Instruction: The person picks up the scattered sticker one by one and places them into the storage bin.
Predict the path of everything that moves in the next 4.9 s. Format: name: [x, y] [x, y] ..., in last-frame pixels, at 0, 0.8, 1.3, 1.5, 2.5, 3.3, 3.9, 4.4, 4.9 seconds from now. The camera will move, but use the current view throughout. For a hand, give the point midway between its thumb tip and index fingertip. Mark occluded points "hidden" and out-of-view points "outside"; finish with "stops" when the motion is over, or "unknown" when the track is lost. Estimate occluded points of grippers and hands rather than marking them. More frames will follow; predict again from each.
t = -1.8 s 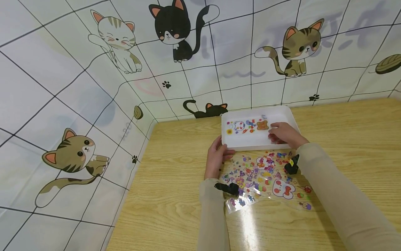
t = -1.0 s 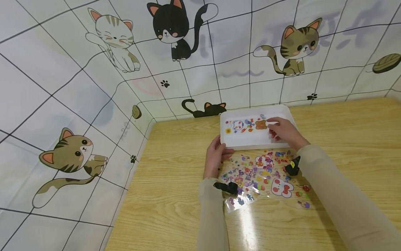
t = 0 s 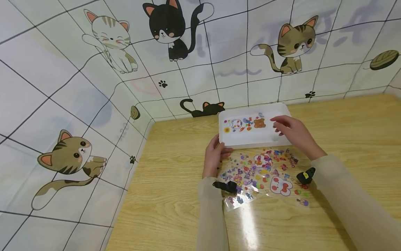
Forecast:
clear sticker sheet with white bunny and red bow: [279, 185] [279, 185] [279, 185] [279, 185] [279, 187] [280, 188] [280, 188] [278, 180] [275, 177]
right hand: [276, 122] [292, 145] [289, 161] [290, 170] [290, 185] [291, 185] [291, 185] [288, 173] [284, 167]

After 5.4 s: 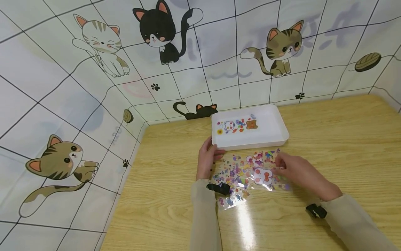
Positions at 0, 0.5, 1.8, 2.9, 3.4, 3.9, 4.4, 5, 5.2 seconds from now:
clear sticker sheet with white bunny and red bow: [262, 176] [258, 173] [256, 169] [262, 176] [259, 168] [255, 165] [254, 165] [254, 158] [254, 157]
right hand: [278, 169] [274, 171] [276, 170] [277, 163] [276, 159] [276, 161] [277, 162] [282, 156] [282, 154]

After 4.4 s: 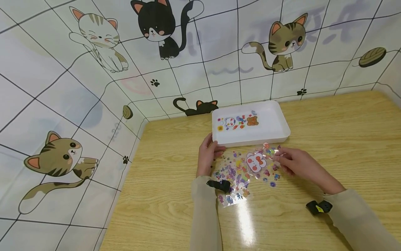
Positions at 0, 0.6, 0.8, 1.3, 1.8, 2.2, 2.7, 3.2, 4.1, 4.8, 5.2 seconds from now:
clear sticker sheet with white bunny and red bow: [255, 162] [255, 155] [255, 155] [252, 144] [247, 134] [245, 129] [245, 124] [246, 122] [243, 128] [240, 132] [240, 134]
right hand: [278, 160] [283, 153] [284, 151] [282, 144] [275, 133] [272, 127] [271, 122] [269, 120] [264, 125] [264, 127] [262, 131]

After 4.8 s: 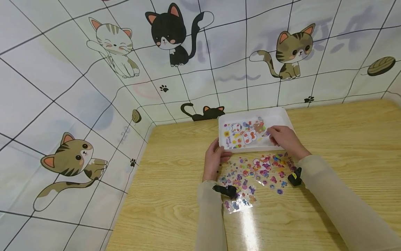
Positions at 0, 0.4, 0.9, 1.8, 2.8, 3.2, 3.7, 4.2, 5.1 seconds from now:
right hand: [271, 133] [269, 137] [269, 135] [269, 136] [269, 135] [270, 135] [271, 137] [272, 137] [274, 123]

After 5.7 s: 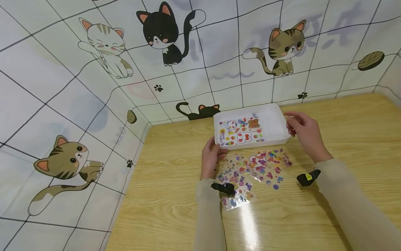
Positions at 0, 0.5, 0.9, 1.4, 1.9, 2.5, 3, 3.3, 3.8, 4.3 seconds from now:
right hand: [289, 116] [298, 125] [290, 133] [280, 145] [280, 148] [282, 155] [284, 160] stops

